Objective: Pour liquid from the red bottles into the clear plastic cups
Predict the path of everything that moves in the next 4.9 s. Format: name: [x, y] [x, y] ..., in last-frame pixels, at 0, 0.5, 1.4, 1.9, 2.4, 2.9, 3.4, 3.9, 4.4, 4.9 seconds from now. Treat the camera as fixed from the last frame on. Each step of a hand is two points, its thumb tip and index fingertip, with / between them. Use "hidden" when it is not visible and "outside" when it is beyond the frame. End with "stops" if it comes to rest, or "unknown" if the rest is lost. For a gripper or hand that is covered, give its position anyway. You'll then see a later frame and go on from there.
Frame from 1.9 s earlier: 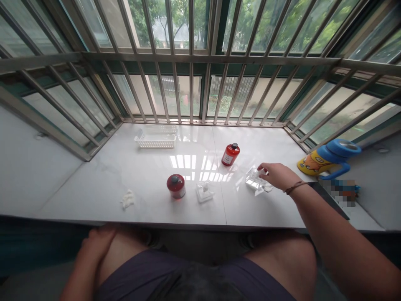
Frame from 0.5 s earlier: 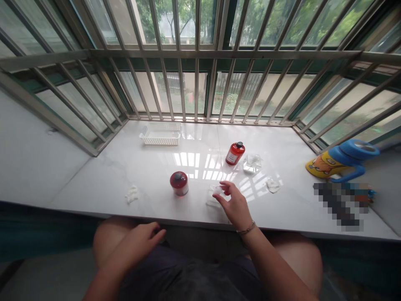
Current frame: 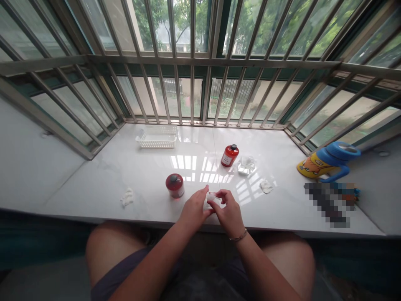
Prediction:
right hand: [210, 200]/[217, 195] [209, 200]/[220, 202] [212, 203]/[218, 192] [218, 208]/[220, 192] [213, 213]/[218, 193] [211, 208]/[222, 193] [217, 201]/[221, 183] [218, 206]/[225, 188] [214, 205]/[225, 186] [210, 202]/[226, 181]

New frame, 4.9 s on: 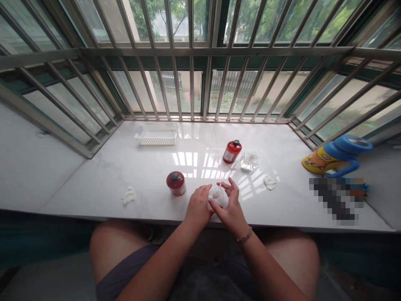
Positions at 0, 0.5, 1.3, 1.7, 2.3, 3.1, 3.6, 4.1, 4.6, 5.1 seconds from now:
clear square plastic container: [215, 198] [215, 198] [215, 198] [216, 197] [215, 200] [214, 198] [229, 190] [233, 187] stops
white pump top with tube: [217, 193] [222, 189] [260, 182] [295, 179] [281, 190] stops
red bottle with white label: [176, 183] [176, 183] [176, 183] [176, 183] [176, 183] [175, 183] [193, 192] [202, 194] stops
black bottle cap: [175, 177] [175, 177] [175, 177] [175, 177] [175, 177] [173, 178] [191, 188] [201, 191] stops
left hand: [216, 203]/[213, 186] [220, 206]/[213, 186] [219, 207]/[213, 186] [219, 206]/[212, 186] [224, 216]/[209, 183] [185, 183]/[170, 171] [200, 196]/[189, 179] [202, 199]/[197, 183] [205, 199]/[198, 183] [205, 203]/[198, 182]
right hand: [212, 200]/[229, 179] [221, 193]/[237, 176] [256, 184]/[273, 179] [281, 179]/[302, 172] [275, 188]/[287, 182] [211, 204]/[211, 188] [223, 190]/[224, 179] [198, 192]/[203, 191] [205, 194]/[205, 190] [198, 197]/[204, 181]

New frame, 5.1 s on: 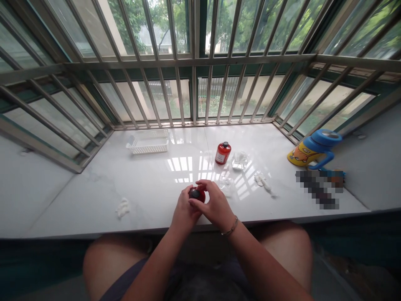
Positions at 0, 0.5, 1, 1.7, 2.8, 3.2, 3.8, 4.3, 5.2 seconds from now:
red bottle with white label: [197, 196] [198, 197] [198, 198] [198, 198] [198, 199] [197, 198] [198, 199] [196, 199] [232, 213]
black bottle cap: [195, 195] [196, 196] [195, 196] [195, 195] [223, 187] [249, 197] [250, 191] stops
left hand: [201, 206]/[192, 187] [201, 204]/[193, 187] [201, 205]/[192, 187] [200, 204]/[193, 187] [204, 205]/[193, 186] [204, 205]/[193, 187] [204, 205]/[193, 186] [203, 206]/[193, 187] [246, 228]/[234, 195]
right hand: [193, 201]/[197, 184] [193, 202]/[198, 183] [193, 201]/[201, 182] [193, 201]/[201, 181] [219, 189]/[220, 184] [246, 197]/[252, 198] [250, 189]/[251, 191] [199, 239]/[198, 235] [234, 231]/[237, 205]

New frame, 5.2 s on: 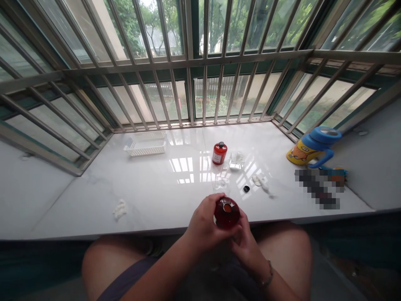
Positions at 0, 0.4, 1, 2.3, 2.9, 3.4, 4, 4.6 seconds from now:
clear square plastic container: [221, 187] [221, 187] [222, 187] [188, 216] [190, 220] [192, 220] stops
red bottle with white label: [226, 214] [246, 219] [251, 215] [223, 213] [217, 213] [215, 211] stops
left hand: [238, 230]/[226, 196] [261, 246]/[243, 198] [228, 198]/[221, 175] [191, 224]/[183, 202] [195, 231]/[185, 204] [196, 231]/[187, 206] stops

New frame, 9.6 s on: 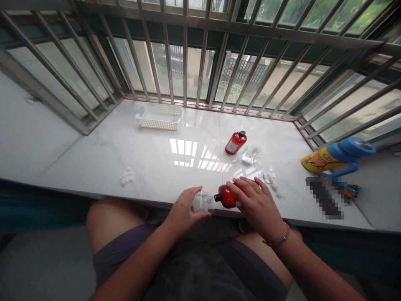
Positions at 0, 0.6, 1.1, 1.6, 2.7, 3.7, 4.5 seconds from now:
right hand: [239, 196]/[228, 184] [240, 196]/[228, 184] [241, 195]/[228, 184] [240, 196]/[229, 184] [241, 194]/[230, 183] [244, 193]/[231, 182] [246, 192]/[233, 182]

